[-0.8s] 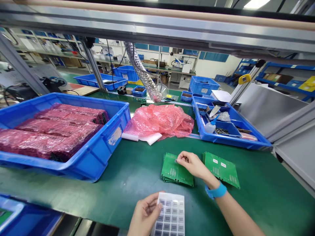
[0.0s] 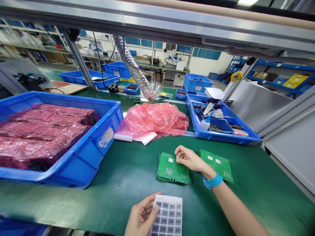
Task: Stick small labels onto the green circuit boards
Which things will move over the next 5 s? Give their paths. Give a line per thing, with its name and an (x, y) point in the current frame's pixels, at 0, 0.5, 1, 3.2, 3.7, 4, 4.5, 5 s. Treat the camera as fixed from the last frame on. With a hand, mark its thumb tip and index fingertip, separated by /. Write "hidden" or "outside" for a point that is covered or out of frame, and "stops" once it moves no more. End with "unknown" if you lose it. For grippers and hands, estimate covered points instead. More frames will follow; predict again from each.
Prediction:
sheet of small labels: (167, 216) (167, 217) (164, 223) outside outside outside (155, 228) (156, 223)
green circuit board: (174, 168) (173, 167) (215, 162) (218, 167) stops
left hand: (160, 205)/(163, 194) (160, 205)/(162, 194) (160, 215)/(158, 197) unknown
right hand: (177, 159)/(176, 156) (176, 164)/(173, 155) (209, 172)/(208, 146) outside (165, 220)/(167, 233) outside/(161, 205) (169, 189)/(169, 194) (172, 164)/(172, 167)

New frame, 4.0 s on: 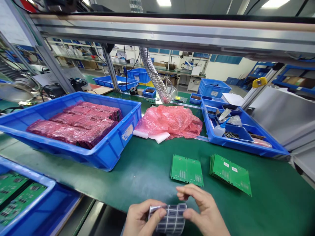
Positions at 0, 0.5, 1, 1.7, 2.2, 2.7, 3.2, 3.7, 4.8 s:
sheet of small labels: (169, 218) (167, 212) (167, 211) (167, 212) (169, 212) (181, 218) (176, 222) (171, 213) (173, 208)
green circuit board: (187, 170) (187, 170) (187, 170) (187, 170) (189, 167) (233, 172) stops
right hand: (183, 217)/(175, 191) (181, 181)/(181, 185) (184, 163)/(184, 166) (192, 163)/(188, 159) (185, 183)/(184, 153) (209, 177)/(204, 166) (175, 198)/(172, 199) (172, 199)/(169, 202) (190, 161)/(187, 157)

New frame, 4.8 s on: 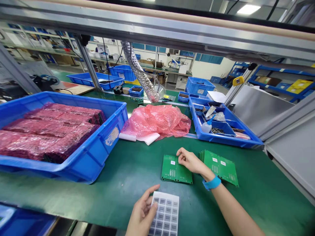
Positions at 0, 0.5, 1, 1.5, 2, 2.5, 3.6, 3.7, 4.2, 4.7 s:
sheet of small labels: (165, 214) (165, 215) (162, 219) (161, 227) (157, 220) (155, 223) (157, 229) (157, 228) (158, 219) (158, 218)
green circuit board: (177, 168) (176, 168) (219, 163) (221, 165) stops
left hand: (159, 201)/(160, 186) (160, 201)/(161, 185) (163, 212)/(158, 190) (160, 219)/(156, 212) (158, 207)/(154, 201) (157, 209)/(153, 215) (156, 212)/(157, 217) (158, 209)/(157, 216) (158, 198)/(156, 205) (158, 199)/(157, 206)
right hand: (181, 161)/(178, 157) (173, 179)/(171, 154) (216, 171)/(213, 149) (168, 181)/(168, 177) (170, 155)/(167, 156) (160, 208)/(164, 213) (165, 210)/(161, 202) (165, 209)/(163, 211) (172, 161)/(173, 164) (177, 159)/(175, 155)

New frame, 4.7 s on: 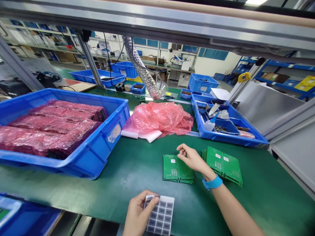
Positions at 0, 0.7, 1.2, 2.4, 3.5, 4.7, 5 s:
sheet of small labels: (160, 215) (160, 215) (164, 218) (165, 214) (164, 213) (164, 216) (165, 210)
green circuit board: (178, 167) (177, 167) (221, 158) (224, 162) (224, 162) (224, 162) hidden
green circuit board: hidden hidden (178, 169) (178, 169) (178, 169) (178, 166) (213, 156)
left hand: (160, 196)/(158, 203) (160, 196)/(159, 203) (163, 201)/(164, 199) (163, 201)/(162, 183) (162, 200)/(162, 184) (161, 199)/(159, 195) (173, 182)/(172, 178)
right hand: (179, 157)/(177, 152) (175, 173)/(172, 152) (214, 165)/(211, 145) (174, 160)/(176, 164) (181, 162)/(178, 159) (173, 185)/(170, 156) (207, 171)/(207, 143)

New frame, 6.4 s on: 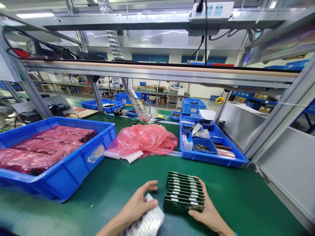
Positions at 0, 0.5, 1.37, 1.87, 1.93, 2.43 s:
sheet of small labels: (147, 220) outside hidden hidden hidden hidden
stack of green circuit boards: (184, 193) (180, 202) (157, 199) (151, 196) (148, 197) (121, 197)
left hand: (161, 206)/(160, 183) (135, 232)/(137, 208) (147, 216)/(145, 175) (134, 216)/(136, 173) (127, 222)/(129, 175) (112, 226)/(123, 219)
right hand: (191, 208)/(195, 178) (184, 219)/(194, 186) (156, 217)/(176, 181) (155, 209)/(170, 172) (154, 202)/(168, 168) (129, 190)/(123, 189)

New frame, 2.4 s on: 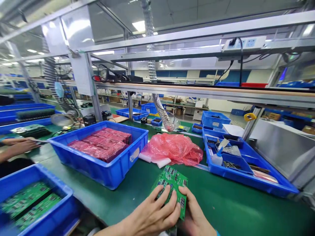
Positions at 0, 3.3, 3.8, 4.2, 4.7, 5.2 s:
stack of green circuit boards: (170, 191) (20, 186) (16, 186) (16, 186) hidden hidden
pink bubble-wrapped pack of boards: (90, 151) (90, 151) (98, 153) (101, 145) (178, 191) (200, 198)
left hand: (170, 212)/(179, 208) (34, 152)/(27, 146) (124, 152)/(124, 148) (119, 139)/(117, 133) (164, 193)/(182, 196) (188, 193)/(187, 193)

